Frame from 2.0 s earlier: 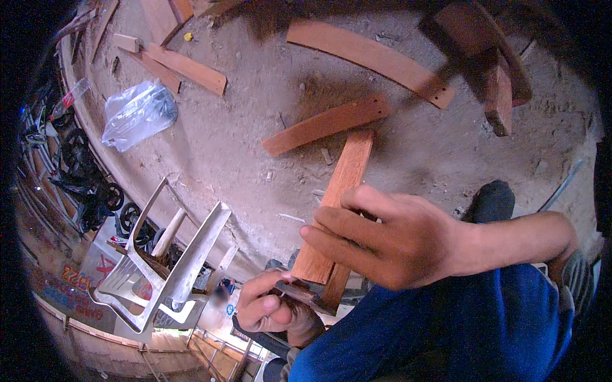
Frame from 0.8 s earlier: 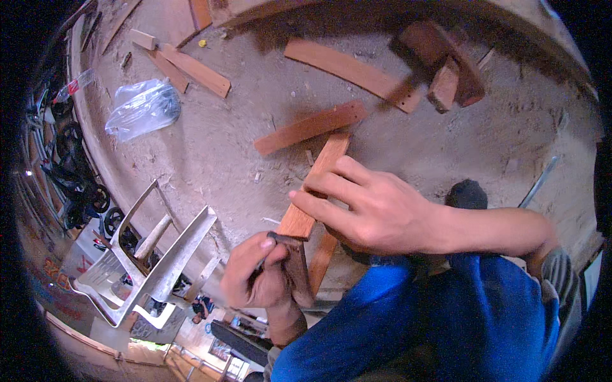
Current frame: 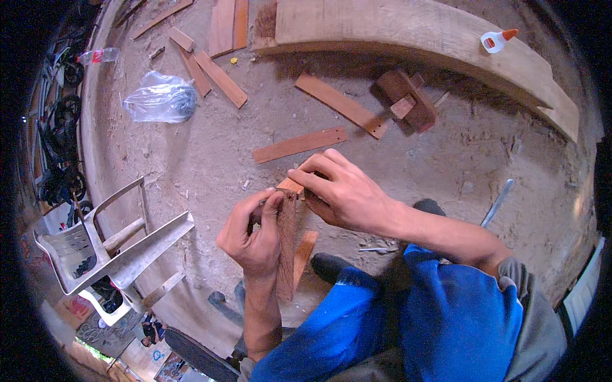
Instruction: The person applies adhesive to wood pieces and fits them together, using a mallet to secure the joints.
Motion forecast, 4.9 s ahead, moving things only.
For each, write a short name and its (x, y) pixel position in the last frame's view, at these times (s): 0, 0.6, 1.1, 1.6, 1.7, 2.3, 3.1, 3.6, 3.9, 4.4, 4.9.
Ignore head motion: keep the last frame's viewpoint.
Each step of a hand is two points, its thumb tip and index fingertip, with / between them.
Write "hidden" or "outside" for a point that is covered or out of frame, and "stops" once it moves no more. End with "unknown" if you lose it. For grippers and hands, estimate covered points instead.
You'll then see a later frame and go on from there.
wooden slat frame assembly: (288, 229) (287, 236) (288, 239) (283, 251) (284, 251) (286, 250) (282, 249) (283, 258) (286, 256) (294, 253) (297, 254)
wooden mallet: (406, 101) (406, 101) (406, 101) (394, 92) (397, 91) (409, 117) (475, 130) (416, 130) (341, 140) (336, 161) (362, 145)
right hand: (312, 198)/(297, 175) (310, 196)/(291, 176) (343, 183)/(326, 157) (396, 112)/(397, 94) (409, 111)/(407, 98) (436, 171)/(423, 153) (441, 164)/(440, 157) (430, 203)/(420, 181) (374, 248)/(355, 233) (368, 234)/(346, 223) (397, 230)/(374, 223)

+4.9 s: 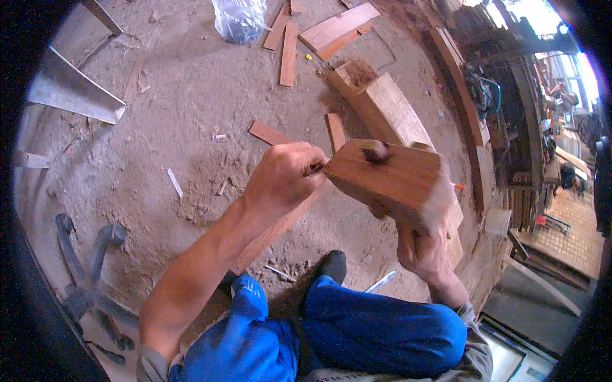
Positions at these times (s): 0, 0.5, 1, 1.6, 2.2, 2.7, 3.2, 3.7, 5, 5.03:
wooden mallet: (387, 180) (397, 177) (394, 175) (403, 189) (384, 200) (388, 195) (414, 199) (460, 213) (392, 188) (406, 194)
left hand: (325, 169)/(316, 166) (328, 170)/(319, 166) (329, 170)/(318, 168) (332, 171)/(321, 163) (339, 182)/(334, 175) (342, 181)/(340, 165) (341, 182)/(340, 162) (343, 179)/(341, 160) (340, 173)/(332, 145) (339, 170)/(331, 143)
right hand: (399, 230)/(396, 218) (400, 213)/(396, 198) (405, 221)/(405, 206) (406, 229)/(400, 207) (392, 238)/(394, 205) (396, 237)/(398, 204) (401, 238)/(401, 215) (406, 237)/(404, 217) (401, 238)/(400, 215) (401, 237)/(400, 217)

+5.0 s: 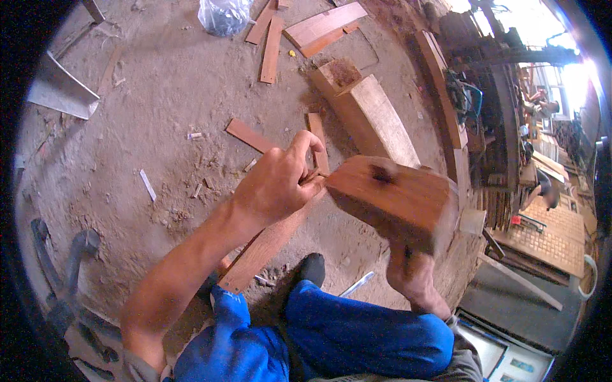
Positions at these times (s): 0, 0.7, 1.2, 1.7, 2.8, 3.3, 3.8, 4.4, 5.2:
wooden slat frame assembly: (270, 241) (274, 237) (276, 240) (269, 241) (267, 240) (264, 241) (314, 192) (312, 194) (283, 159)
wooden mallet: (392, 201) (447, 221) (422, 208) (397, 193) (380, 186) (470, 184) (386, 204) (376, 263) (353, 205)
thin metal nail: (321, 175) (327, 174) (329, 171) (317, 169) hidden (321, 167) (324, 175) (327, 180) (295, 148)
left hand: (324, 175)/(317, 146) (326, 177)/(308, 172) (329, 176)/(307, 174) (322, 175)/(303, 173) (324, 171)/(302, 170) (323, 173)/(308, 170) (315, 179)/(309, 168) (313, 202)/(315, 160) (290, 183)/(297, 144)
right hand: (387, 244)/(387, 224) (396, 238)/(393, 220) (400, 237)/(400, 219) (381, 231)/(382, 219) (389, 232)/(385, 222) (446, 213)/(433, 205) (377, 250)/(379, 227) (381, 247)/(393, 232) (362, 222)/(372, 213)

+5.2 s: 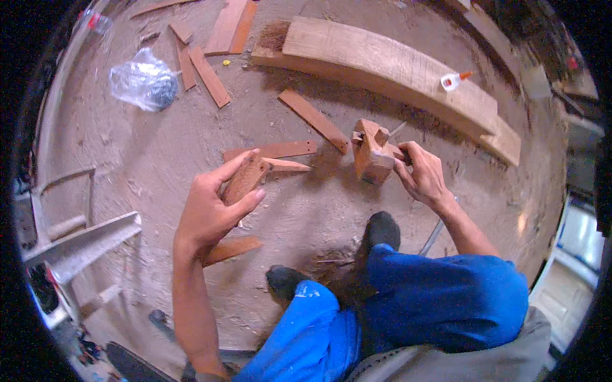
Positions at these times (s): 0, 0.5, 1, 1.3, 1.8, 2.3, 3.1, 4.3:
wooden slat frame assembly: (245, 181) (250, 209) (265, 219) (263, 210) (260, 196) (283, 182) (258, 191) (281, 190)
wooden mallet: (373, 153) (382, 166) (388, 161) stops
small white glue bottle: (450, 82) (450, 82) (450, 82) (450, 82) (450, 82) (450, 82) hidden (373, 155)
orange glue bottle cap: (466, 74) (466, 74) (466, 74) (466, 74) (466, 74) (466, 74) hidden (351, 142)
thin metal nail: (228, 179) (193, 182) (233, 202) (242, 196) hidden hidden hidden hidden
left hand: (262, 198)/(252, 156) (215, 216)/(220, 173) (255, 244)/(259, 194) (279, 226)/(256, 179) (287, 204)/(272, 168) (295, 191)/(283, 157) (264, 203)/(248, 163) (303, 207)/(282, 160)
right hand: (393, 166)/(400, 149) (406, 180)/(409, 163) (343, 252)/(330, 216) (327, 218)/(314, 191) (316, 199)/(305, 171) (327, 197)/(318, 164) (455, 72)/(455, 71) (363, 149)/(352, 147)

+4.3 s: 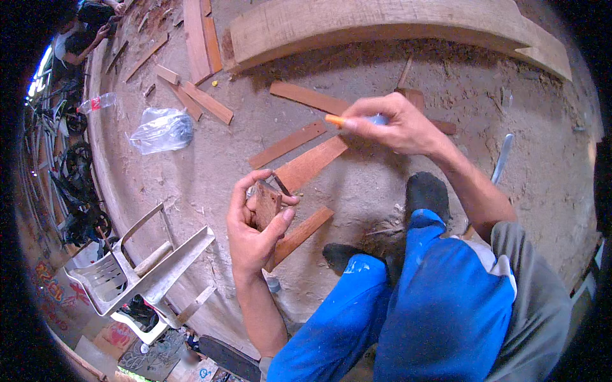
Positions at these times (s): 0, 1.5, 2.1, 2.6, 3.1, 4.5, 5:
wooden slat frame assembly: (270, 201) (275, 208) (274, 205) (278, 207) (286, 208) (294, 212) (294, 210)
small white glue bottle: (375, 120) (319, 170) (336, 150) (336, 157) (320, 157) hidden hidden
orange glue bottle cap: (335, 120) hidden (316, 116) stops
left hand: (293, 211)/(266, 171) (296, 217)/(271, 176) (296, 216)/(266, 175) (301, 225)/(271, 184) (310, 228)/(282, 183) (315, 231)/(288, 187) (315, 230)/(292, 193)
right hand: (350, 123)/(344, 121) (318, 186)/(302, 166) (335, 166)/(326, 146) (338, 172)/(329, 149) (330, 164)/(317, 144) (349, 164)/(325, 149) (351, 165)/(326, 152)

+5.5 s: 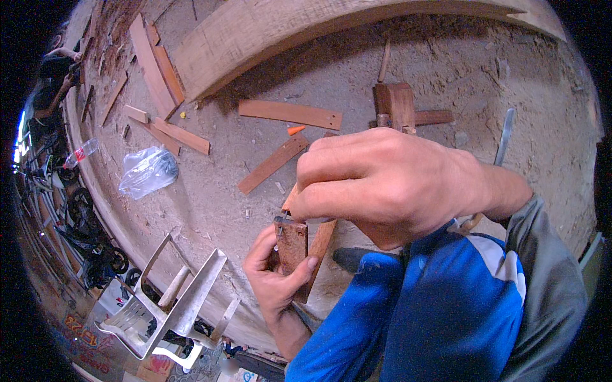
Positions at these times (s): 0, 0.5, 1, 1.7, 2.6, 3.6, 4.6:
wooden slat frame assembly: (293, 244) (288, 247) (286, 250) (285, 251) (292, 251) (296, 229) (291, 223)
small white glue bottle: hidden hidden hidden hidden hidden (383, 19) outside
left hand: (315, 259)/(291, 228) (311, 261)/(287, 231) (312, 263)/(288, 231) (310, 263)/(287, 233) (316, 266)/(292, 233) (315, 246)/(291, 218) (296, 241)/(281, 197)
right hand: (341, 208)/(304, 209) (346, 217)/(306, 216) (346, 224)/(323, 211) (325, 224)/(319, 206) (320, 226)/(308, 206) (389, 32)/outside outside

